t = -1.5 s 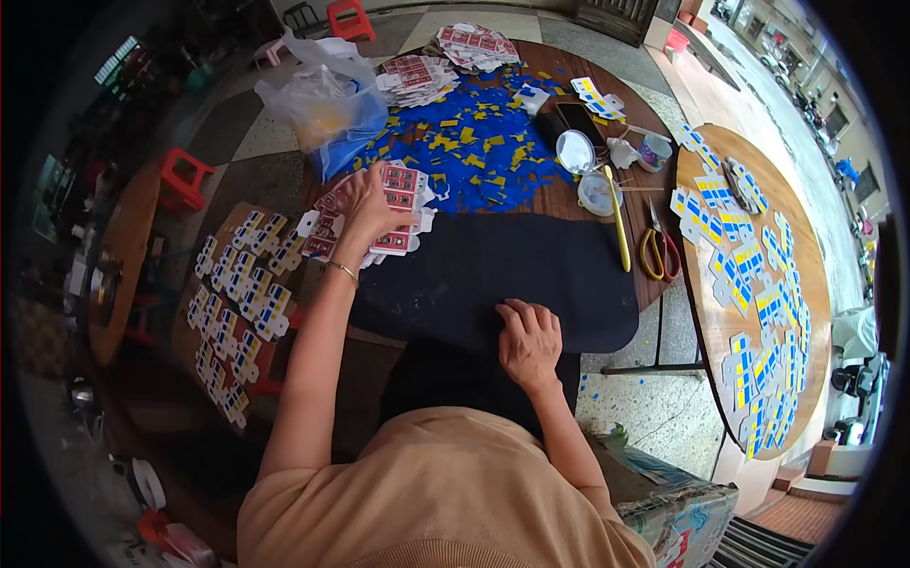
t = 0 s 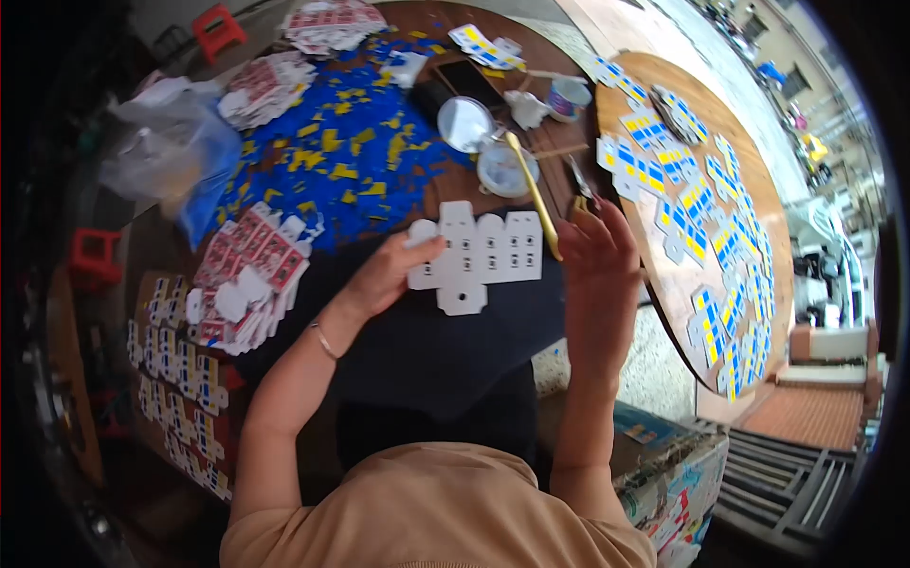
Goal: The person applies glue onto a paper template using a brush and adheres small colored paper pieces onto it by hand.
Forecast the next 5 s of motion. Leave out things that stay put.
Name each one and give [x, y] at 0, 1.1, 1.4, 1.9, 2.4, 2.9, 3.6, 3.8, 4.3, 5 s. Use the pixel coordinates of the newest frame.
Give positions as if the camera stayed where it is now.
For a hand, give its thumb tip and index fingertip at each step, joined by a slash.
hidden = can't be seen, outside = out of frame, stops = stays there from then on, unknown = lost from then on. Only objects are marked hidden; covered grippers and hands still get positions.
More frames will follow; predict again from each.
white and red paper box template: [473, 256] [459, 249] [463, 249] [458, 249] [457, 250] [445, 238] [440, 248] stops
yellow toothbrush: [535, 193] [535, 193] [532, 188] [533, 175] [527, 178] [542, 195] [534, 251] stops
left hand: [440, 239]/[454, 236] [433, 235]/[444, 234] [438, 237]/[446, 237] [439, 236]/[449, 233] [439, 236]/[450, 232] [423, 223]/[435, 216] unknown
right hand: [642, 262]/[604, 199] [536, 218]/[558, 194] [534, 210]/[551, 187] [552, 201]/[549, 182] [542, 200]/[535, 177] [560, 219]/[560, 202] [553, 276]/[548, 253] [553, 277]/[548, 255] [559, 278]/[555, 256] [551, 275]/[548, 253]

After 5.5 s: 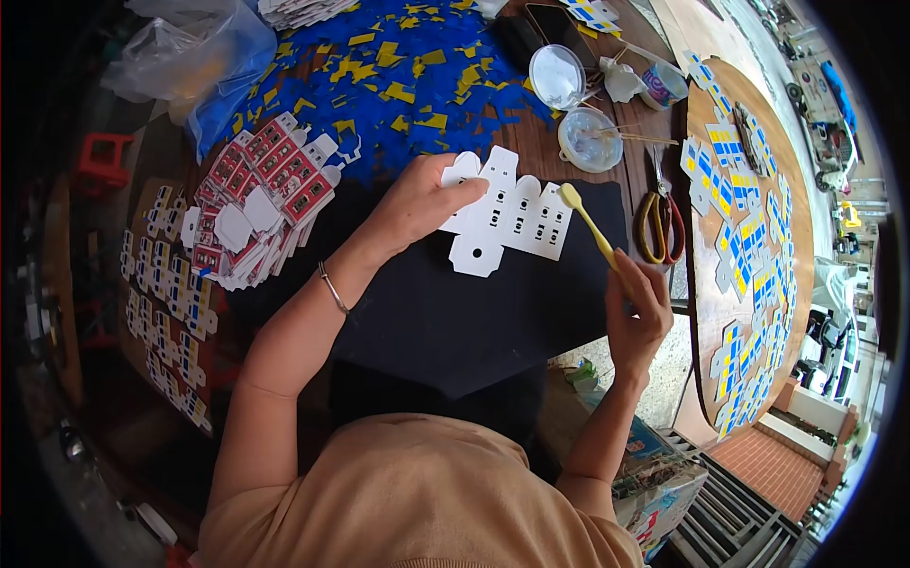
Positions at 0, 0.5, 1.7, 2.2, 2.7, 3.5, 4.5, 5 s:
yellow toothbrush: [599, 237] [596, 259] [604, 269] [597, 268] [602, 279] [591, 287] [615, 264] [607, 253]
right hand: [615, 274]/[620, 250] [611, 295]/[617, 271] [615, 308]/[622, 284] [613, 302]/[618, 279] [616, 312]/[621, 289] [608, 315]/[611, 295] [623, 297]/[631, 272] [621, 287]/[626, 263]

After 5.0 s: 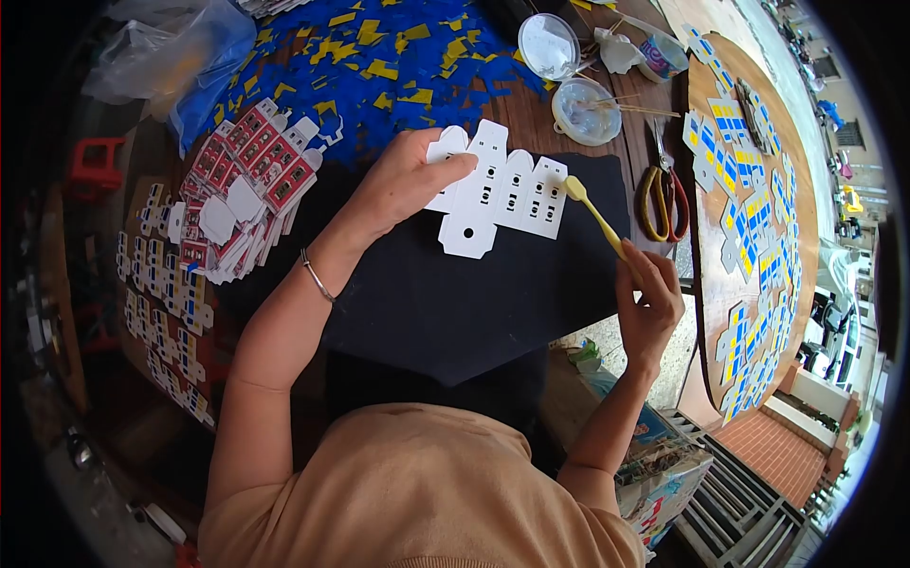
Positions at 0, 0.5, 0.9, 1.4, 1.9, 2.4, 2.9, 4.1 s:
yellow toothbrush: [607, 230] [588, 220] [592, 224] [616, 218] [621, 156] [572, 212] [582, 211] [589, 228]
right hand: [624, 266]/[628, 241] [609, 255]/[612, 231] [614, 264]/[619, 238] [630, 260]/[637, 236] [643, 189]/[645, 172] [601, 248]/[601, 223] [605, 248]/[606, 223] [608, 265]/[611, 238]

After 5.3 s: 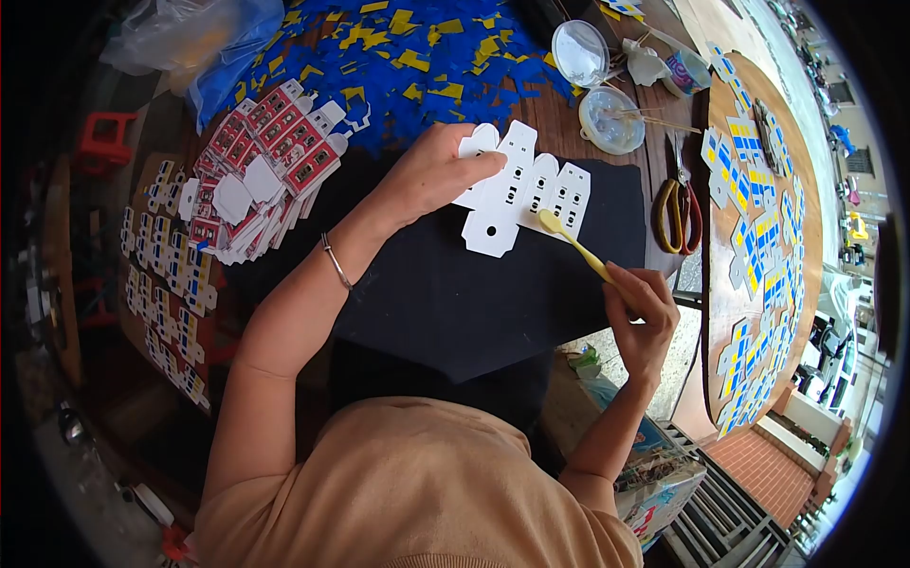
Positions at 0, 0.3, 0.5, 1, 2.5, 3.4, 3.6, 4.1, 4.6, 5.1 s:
yellow toothbrush: [589, 257] [653, 196] [650, 170] [626, 204] [631, 206] [572, 224] [570, 223] [588, 210] [593, 215] [648, 165]
right hand: [614, 285]/[616, 260] [666, 239]/[673, 218] [667, 206]/[672, 188] [651, 241]/[653, 218] [645, 251]/[652, 227] [607, 261]/[605, 234] [602, 260]/[599, 235] [613, 247]/[616, 220] [617, 252]/[620, 228] [667, 203]/[671, 184]

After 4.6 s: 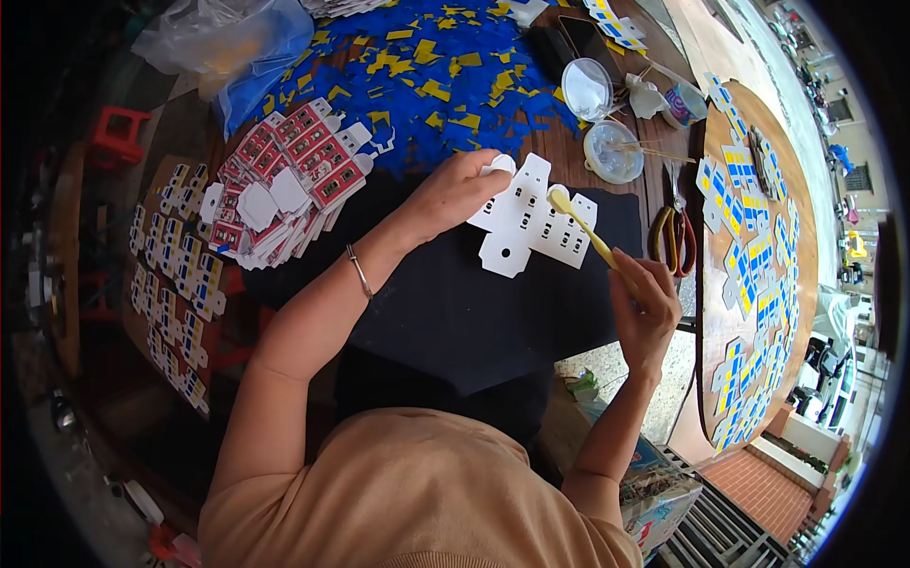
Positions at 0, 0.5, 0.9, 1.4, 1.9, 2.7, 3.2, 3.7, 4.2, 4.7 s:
yellow toothbrush: [594, 239] [645, 193] [641, 197] [578, 232] [587, 216] [581, 211] [592, 219] [641, 190] [590, 207] [572, 214]
right hand: [616, 273]/[619, 251] [661, 227]/[666, 210] [658, 234]/[662, 214] [602, 266]/[604, 243] [610, 253]/[613, 229] [606, 247]/[608, 223] [612, 253]/[616, 231] [658, 228]/[663, 210] [619, 247]/[622, 223] [600, 250]/[601, 226]

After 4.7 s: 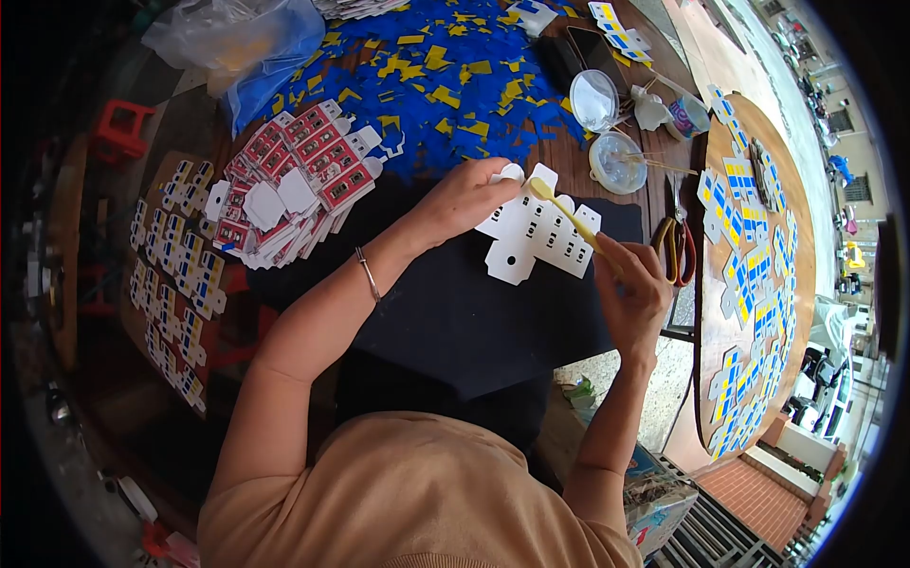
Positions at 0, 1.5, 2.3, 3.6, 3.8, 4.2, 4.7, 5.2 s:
yellow toothbrush: [577, 223] [632, 210] [586, 222] [581, 226] [571, 233] [572, 237] [642, 203] [607, 244]
left hand: [515, 188]/[519, 193] [511, 183]/[525, 172] stops
right hand: [603, 258]/[606, 235] [648, 252]/[654, 234] [608, 260]/[611, 238] [599, 264]/[601, 240] [595, 268]/[598, 245] [597, 270]/[599, 247] [658, 235]/[663, 218] [625, 277]/[629, 255]

